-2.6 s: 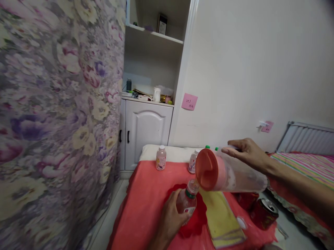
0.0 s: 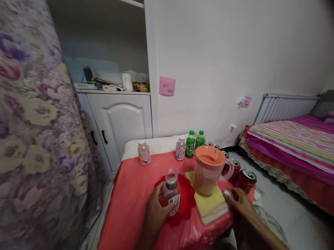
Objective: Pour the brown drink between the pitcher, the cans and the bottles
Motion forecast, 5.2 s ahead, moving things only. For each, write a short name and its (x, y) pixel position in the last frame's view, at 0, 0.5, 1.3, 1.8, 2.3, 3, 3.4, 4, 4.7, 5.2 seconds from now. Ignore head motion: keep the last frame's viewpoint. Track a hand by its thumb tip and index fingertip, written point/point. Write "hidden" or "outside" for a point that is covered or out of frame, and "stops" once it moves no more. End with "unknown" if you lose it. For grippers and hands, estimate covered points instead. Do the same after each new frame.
clear bottle with green neck band and red-white label: (171, 192) (173, 194) (174, 195) stops
white cap of the green-banded bottle: (228, 194) (195, 196) (185, 180) (178, 179) (176, 184) (177, 182) stops
left hand: (174, 203)/(167, 183) (175, 206)/(169, 184) (175, 206)/(169, 184) stops
right hand: (226, 194)/(226, 193) (194, 201)/(192, 188) (182, 185)/(181, 171) (178, 187)/(175, 174) (182, 184)/(166, 182) (183, 182)/(171, 186) (179, 189)/(179, 180) (179, 190)/(175, 180) (180, 190)/(174, 175) (178, 187)/(176, 177)

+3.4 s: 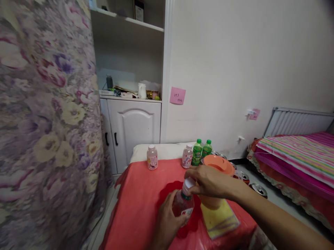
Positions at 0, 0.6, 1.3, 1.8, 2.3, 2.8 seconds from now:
right hand: (189, 194)/(189, 185) (190, 194)/(185, 184) (190, 194)/(184, 180) (188, 191)/(185, 181) (189, 190)/(187, 182) (186, 191)/(188, 183)

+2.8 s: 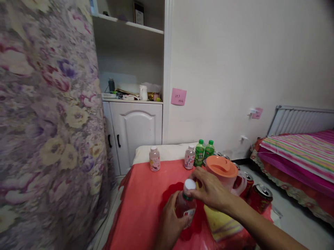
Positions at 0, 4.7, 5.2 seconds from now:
clear bottle with green neck band and red-white label: (186, 204) (181, 158) (181, 158)
white cap of the green-banded bottle: (190, 185) (183, 144) (183, 144)
clear bottle with yellow-white label: (154, 160) hidden (164, 167)
white cap of the yellow-label bottle: (154, 148) hidden (152, 155)

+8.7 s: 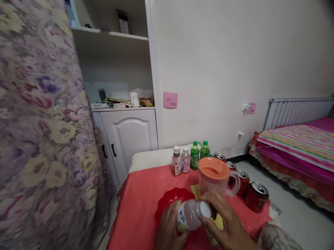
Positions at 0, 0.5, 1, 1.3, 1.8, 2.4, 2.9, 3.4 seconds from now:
clear pitcher with orange lid: (213, 181) (213, 181) (213, 181) (213, 181) (213, 181) (213, 181) (209, 184) (206, 184)
clear bottle with yellow-white label: (189, 216) (188, 215) (184, 215) (183, 211) (181, 207) (178, 205) stops
white cap of the yellow-label bottle: (205, 210) (208, 208) (238, 215) (239, 211) (235, 209) (235, 213) stops
left hand: (183, 228)/(180, 203) (182, 228)/(179, 203) (184, 226)/(178, 201) (182, 221)/(176, 200) (182, 217)/(174, 197) (183, 218)/(174, 199) (181, 221)/(174, 198) (179, 223)/(174, 199)
right hand: (204, 217)/(199, 201) (207, 216)/(203, 198) (236, 216)/(234, 211) (236, 212)/(237, 206) (233, 211)/(233, 203) (238, 190)/(236, 183) (229, 176)/(230, 183) (224, 163)/(228, 173)

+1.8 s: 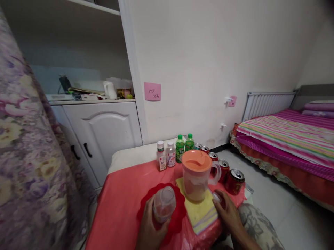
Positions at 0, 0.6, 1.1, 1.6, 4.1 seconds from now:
clear pitcher with orange lid: (196, 175) (196, 175) (191, 179) (186, 182) (181, 186)
left hand: (165, 215)/(157, 197) (165, 218)/(157, 198) (164, 221)/(157, 197) (162, 223)/(157, 199) (164, 229)/(159, 203)
right hand: (215, 200)/(215, 192) (219, 181)/(218, 174) (211, 168)/(212, 175) (206, 157)/(210, 167) (176, 155)/(190, 157)

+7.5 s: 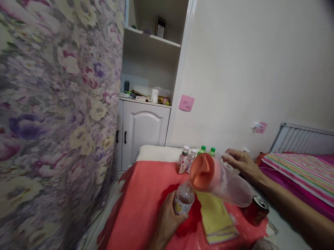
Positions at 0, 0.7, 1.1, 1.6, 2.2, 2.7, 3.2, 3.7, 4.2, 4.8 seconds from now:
clear bottle with yellow-white label: (184, 200) (182, 197) (181, 197) (183, 196) (185, 198) (185, 200) (187, 201) (188, 202) (188, 203) (189, 205)
white cap of the yellow-label bottle: (233, 219) (233, 219) (233, 219) (234, 217) (239, 228) (203, 196) (200, 189) (195, 185) stops
left hand: (183, 216)/(182, 194) (183, 211)/(179, 191) (185, 210)/(178, 191) (187, 208)/(180, 193) (186, 212)/(180, 193) (187, 214)/(182, 193) (188, 216)/(186, 193) (186, 217)/(186, 194) unknown
right hand: (222, 156)/(228, 164) (240, 185)/(238, 193) (237, 200)/(235, 192) (233, 219)/(234, 213) (233, 230)/(234, 226) (201, 202)/(199, 190) (199, 196)/(198, 181) (199, 188)/(190, 186) (196, 191)/(197, 186) (202, 185)/(192, 184)

